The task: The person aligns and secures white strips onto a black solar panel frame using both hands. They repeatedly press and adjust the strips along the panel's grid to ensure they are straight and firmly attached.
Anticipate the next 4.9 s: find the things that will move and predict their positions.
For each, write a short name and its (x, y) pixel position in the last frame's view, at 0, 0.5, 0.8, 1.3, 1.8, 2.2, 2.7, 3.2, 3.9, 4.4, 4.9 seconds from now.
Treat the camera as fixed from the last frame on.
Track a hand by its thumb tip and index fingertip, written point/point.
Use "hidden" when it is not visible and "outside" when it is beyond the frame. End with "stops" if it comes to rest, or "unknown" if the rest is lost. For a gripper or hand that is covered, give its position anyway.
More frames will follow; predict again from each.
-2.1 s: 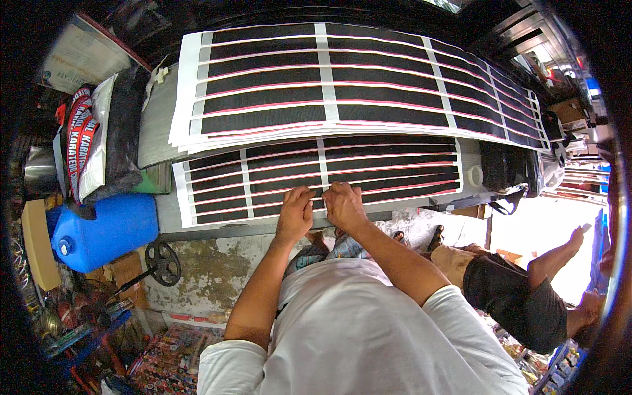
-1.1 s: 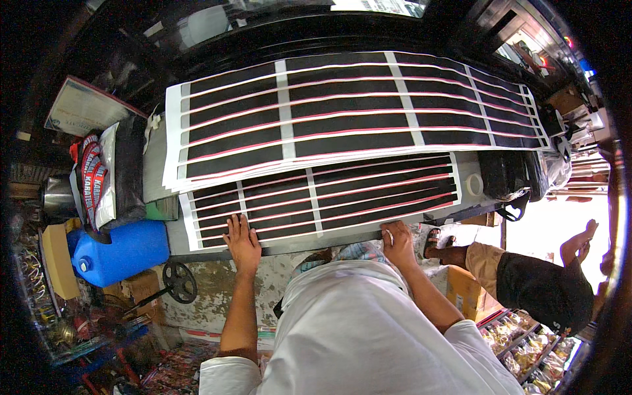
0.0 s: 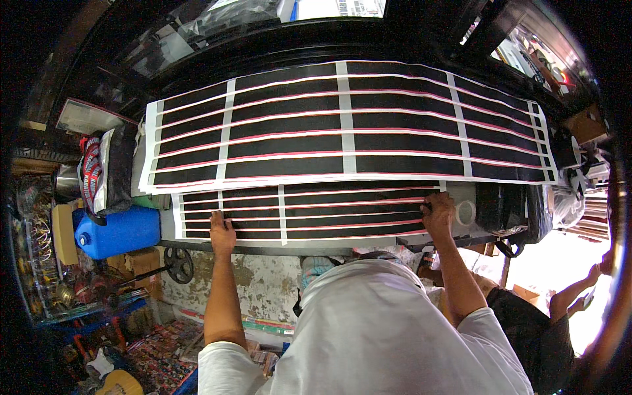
long black fabric strip: (306, 210) (308, 210) (309, 210) (305, 211) (288, 212) stops
left hand: (228, 219)/(218, 210) (234, 218)/(223, 209) (235, 219)/(221, 209) (233, 221)/(219, 210) (276, 230)/(267, 216) (299, 231)/(288, 218) (305, 231)/(289, 217) (307, 230)/(291, 216) (304, 231)/(288, 217) (295, 227)/(284, 216) (284, 217)/(287, 206)
right hand: (423, 209)/(428, 199) (421, 210)/(422, 204) (422, 206)/(423, 205) (420, 203)/(424, 203) (365, 216)/(359, 203) (312, 227)/(299, 211) (310, 225)/(298, 206) stops

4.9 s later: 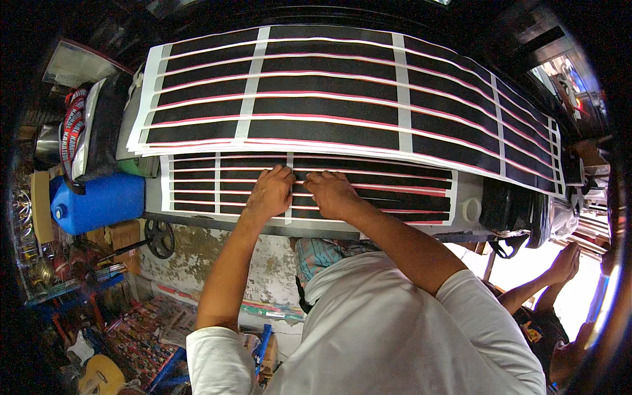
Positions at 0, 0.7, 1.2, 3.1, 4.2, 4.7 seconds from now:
left hand: (288, 194)/(292, 182) (283, 193)/(284, 180) (301, 205)/(291, 181) (273, 198)/(261, 182) (250, 188)/(243, 178) (277, 180)/(277, 171)

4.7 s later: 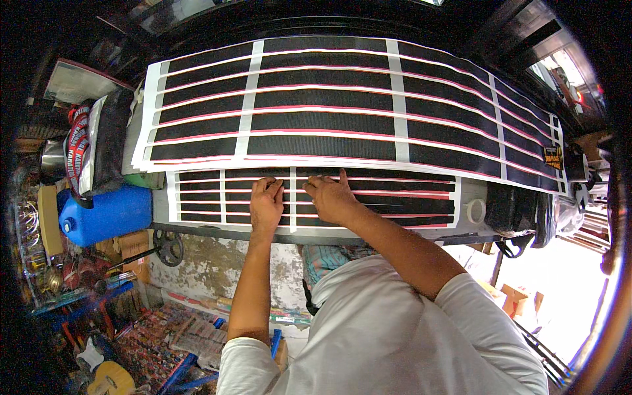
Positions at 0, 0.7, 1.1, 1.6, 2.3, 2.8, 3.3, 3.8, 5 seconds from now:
right hand: (318, 203)/(309, 186) (308, 193)/(304, 183) (313, 194)/(307, 181) (321, 200)/(309, 180) stops

